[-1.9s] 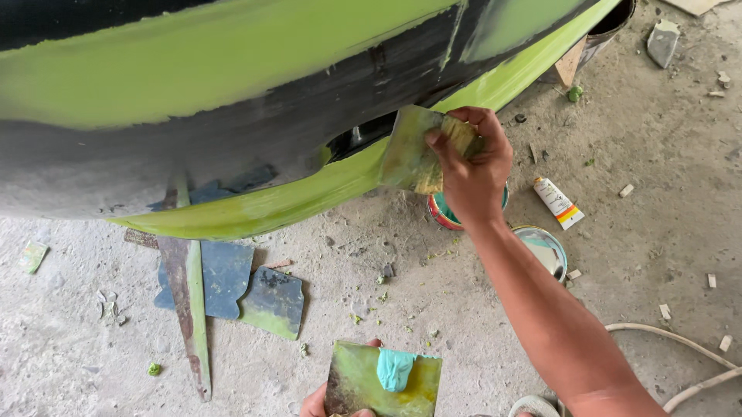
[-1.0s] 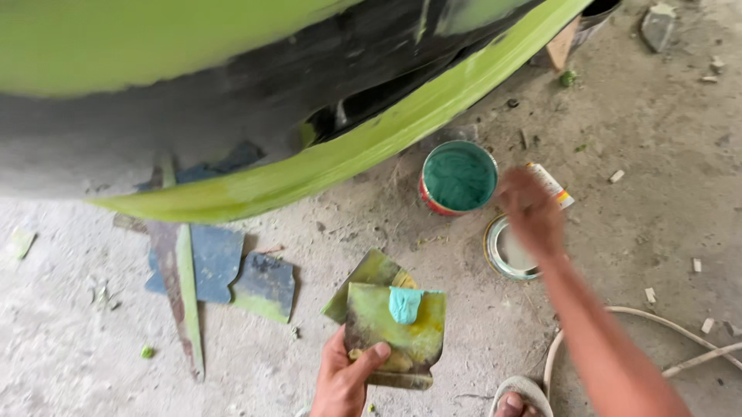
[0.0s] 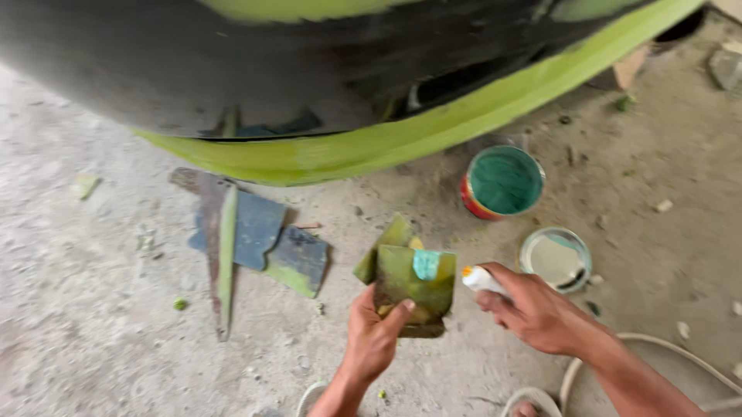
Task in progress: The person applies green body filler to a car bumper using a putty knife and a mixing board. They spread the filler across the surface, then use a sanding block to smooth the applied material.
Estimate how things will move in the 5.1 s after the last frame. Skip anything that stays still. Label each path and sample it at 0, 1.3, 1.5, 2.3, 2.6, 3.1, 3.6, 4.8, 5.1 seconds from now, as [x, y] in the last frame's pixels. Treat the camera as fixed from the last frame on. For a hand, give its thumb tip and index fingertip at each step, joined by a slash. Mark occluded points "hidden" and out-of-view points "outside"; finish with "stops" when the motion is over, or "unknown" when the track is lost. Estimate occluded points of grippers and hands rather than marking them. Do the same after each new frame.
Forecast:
green-stained metal mixing plate with filler: [414, 290] [429, 292] [428, 292] [395, 292] [393, 294] [403, 299] [400, 295] [427, 316] [401, 272]
green-stained putty scraper with yellow crust: [387, 250] [412, 259] [412, 257] [374, 258] [372, 257] [382, 261] [378, 256] [425, 251] [495, 269]
white hardener tube: [487, 281] [472, 274] [469, 274] [620, 198] stops
round yellow can lid with silver underside: [555, 261] [555, 261] [555, 261] [555, 261] [555, 262] [535, 172] [509, 174] stops
left hand: [412, 300]/[414, 284] [425, 308]/[422, 324] [426, 309]/[415, 324] [397, 307]/[391, 289] [394, 306]/[387, 287] [404, 309]/[403, 296] [399, 302]/[402, 288] [417, 328]/[421, 302] [406, 290]/[401, 267]
right hand: [479, 297]/[477, 290] [474, 281]/[483, 286] [488, 279]/[473, 280] [587, 220]/[584, 210] [569, 232]/[563, 234] [511, 209]/[503, 200] [491, 212]/[479, 200] [452, 270]/[426, 270] [509, 272]/[503, 256]

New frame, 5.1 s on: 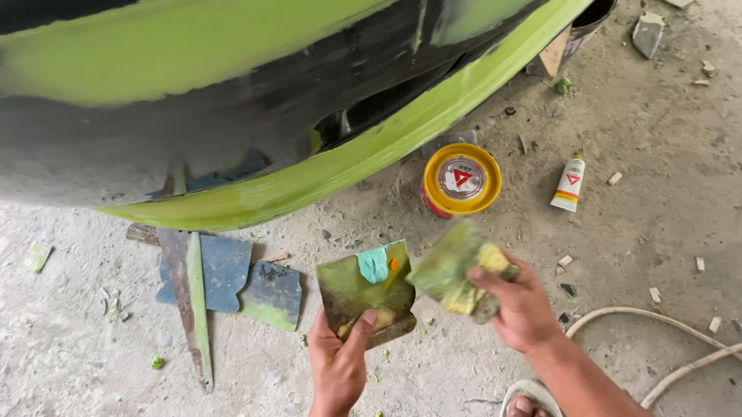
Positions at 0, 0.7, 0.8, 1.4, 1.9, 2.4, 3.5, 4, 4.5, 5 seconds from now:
green-stained metal mixing plate with filler: [366, 294] [414, 308] [409, 304] [388, 279] [381, 280] [380, 284] [400, 299] [410, 298] [379, 306] [402, 286]
green-stained putty scraper with yellow crust: [459, 273] [489, 271] [477, 273] [475, 260] [439, 289] [440, 278] [502, 232] [459, 269] [477, 296] [521, 241]
left hand: [372, 312]/[367, 289] [414, 322]/[416, 298] [408, 315]/[405, 297] [393, 295]/[392, 275] [390, 304]/[395, 292] [395, 309]/[396, 295] [402, 318]/[402, 304] [424, 317]/[429, 296] [398, 328]/[392, 301] [404, 305]/[397, 289]
right hand: [472, 275]/[465, 259] [486, 279]/[477, 264] [496, 289]/[482, 283] [484, 276]/[463, 250] [457, 304]/[427, 281] [466, 304]/[433, 275] [504, 245]/[495, 220] [454, 267]/[464, 275] [524, 309]/[481, 302] [536, 247]/[505, 226]

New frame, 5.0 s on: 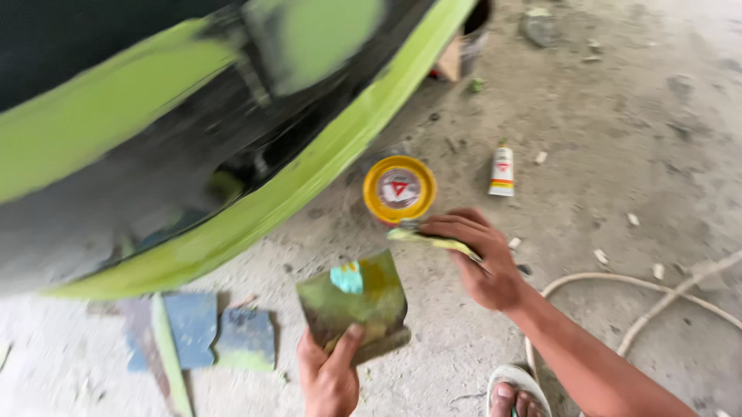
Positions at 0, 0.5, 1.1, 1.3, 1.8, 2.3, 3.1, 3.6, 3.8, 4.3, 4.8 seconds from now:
green-stained metal mixing plate with filler: [354, 307] [337, 308] [347, 316] [338, 310] [338, 319] [366, 329] [337, 306] [343, 311] [343, 313] [365, 340] [356, 333]
green-stained putty scraper with yellow crust: [436, 241] [377, 292] [380, 291] [389, 291] [435, 234] [395, 288] [381, 290] [376, 293] [377, 291] [418, 266] [430, 264]
left hand: [357, 325]/[351, 311] [360, 332]/[357, 309] [356, 335]/[359, 320] [347, 330]/[348, 321] [342, 338]/[338, 322] [382, 340]/[389, 314] [354, 325]/[351, 306] [356, 333]/[360, 320] [353, 337]/[357, 330] [362, 356]/[366, 341] [357, 351]/[366, 333]
right hand: [447, 244]/[423, 230] [395, 309]/[368, 290] [403, 298]/[375, 283] [415, 296]/[387, 292] [447, 239]/[445, 245] [389, 287]/[397, 299] [411, 303]/[377, 280] [408, 305]/[367, 287] [395, 304]/[372, 286] [443, 268]/[403, 265] [433, 258]/[450, 237]

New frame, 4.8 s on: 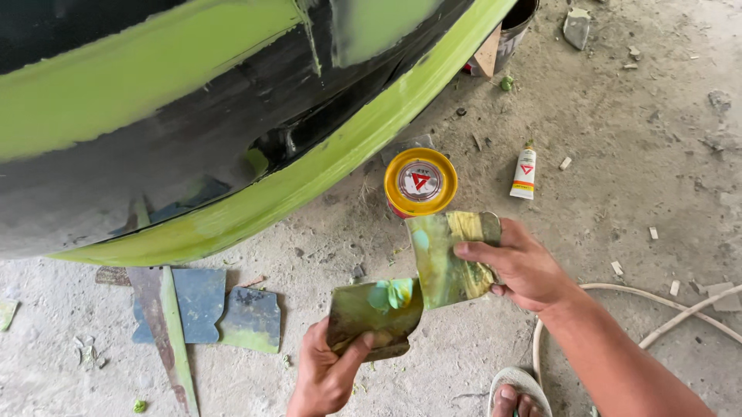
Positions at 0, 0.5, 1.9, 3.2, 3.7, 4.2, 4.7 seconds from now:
green-stained metal mixing plate with filler: [374, 317] [361, 350] [368, 309] [364, 295] [368, 308] [353, 302] [385, 315]
green-stained putty scraper with yellow crust: [452, 257] [393, 266] [418, 282] [396, 283] [429, 275] [454, 225] [413, 276]
left hand: [375, 336]/[385, 319] [379, 336]/[384, 351] [381, 326]/[374, 310] [365, 325]/[368, 308] [373, 324]/[369, 310] [358, 323]/[356, 307] [404, 327]/[409, 299]
right hand: [457, 251]/[475, 232] [398, 264]/[399, 264] [443, 281]/[413, 291] [430, 296]/[390, 279] [473, 292]/[427, 287] [470, 232]/[457, 226] [408, 272]/[412, 282]

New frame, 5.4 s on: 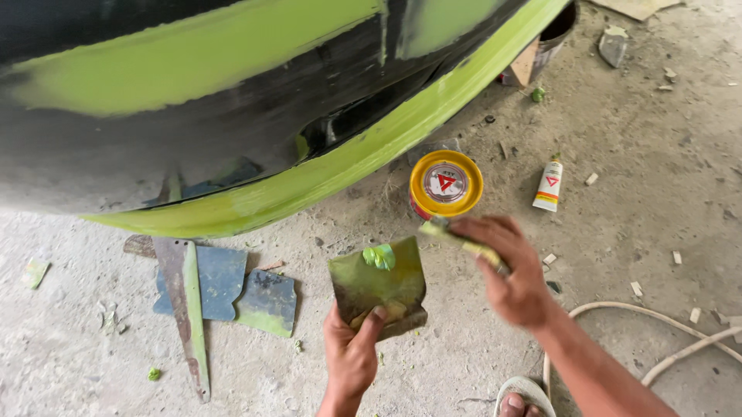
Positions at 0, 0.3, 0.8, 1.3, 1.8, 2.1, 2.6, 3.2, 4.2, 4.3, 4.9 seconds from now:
green-stained metal mixing plate with filler: [378, 290] [375, 286] [376, 291] [377, 289] [385, 300] [385, 291] [395, 288] [390, 300] [376, 283] [375, 283] [379, 287]
green-stained putty scraper with yellow crust: [464, 243] [429, 281] [418, 279] [426, 292] [475, 234] [462, 258] [454, 257] [451, 279] [427, 281] [418, 278] [427, 274]
left hand: [383, 307]/[381, 289] [385, 314]/[386, 302] [392, 317]/[398, 315] [377, 316]/[384, 306] [388, 321]/[387, 309] [389, 312]/[385, 288] [401, 314]/[407, 301] [402, 317]/[396, 299] [383, 310]/[386, 304] [391, 312]/[395, 302] [384, 313]/[387, 294]
right hand: [472, 246]/[449, 228] [445, 293]/[421, 273] [434, 298]/[412, 276] [447, 303]/[418, 284] [485, 239]/[467, 232] [465, 258]/[476, 267] [452, 252]/[466, 278] [467, 286]/[455, 281] [444, 291]/[427, 271] [438, 295]/[416, 271] [452, 288]/[426, 263]

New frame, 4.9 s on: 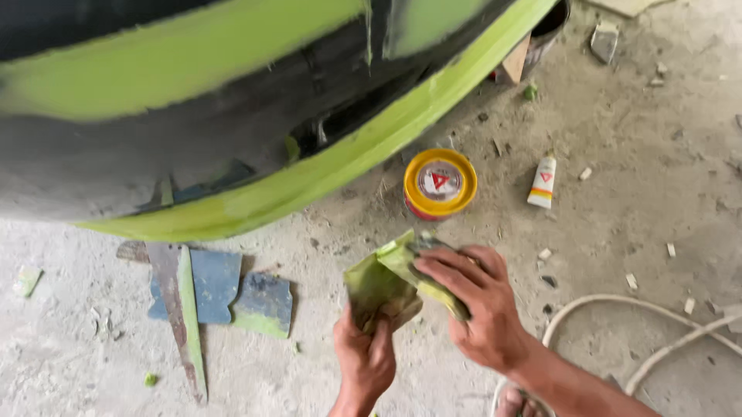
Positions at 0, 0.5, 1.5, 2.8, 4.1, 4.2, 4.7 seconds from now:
green-stained metal mixing plate with filler: [376, 286] [373, 283] [404, 317] [384, 300] [369, 295] [365, 291] [394, 303]
green-stained putty scraper with yellow crust: [423, 272] [415, 269] [467, 251] [478, 241] [490, 242] [494, 247] [439, 272]
left hand: [381, 312]/[384, 293] [383, 311]/[387, 307] [398, 338]/[399, 317] [383, 320]/[383, 298] [367, 320]/[363, 295] [372, 312]/[362, 287] [412, 318]/[414, 301]
right hand: [448, 286]/[422, 261] [441, 288]/[411, 263] [484, 261]/[458, 252] [487, 243]/[477, 238] [498, 253]/[491, 254] [501, 253]/[485, 236] [433, 263]/[437, 262]

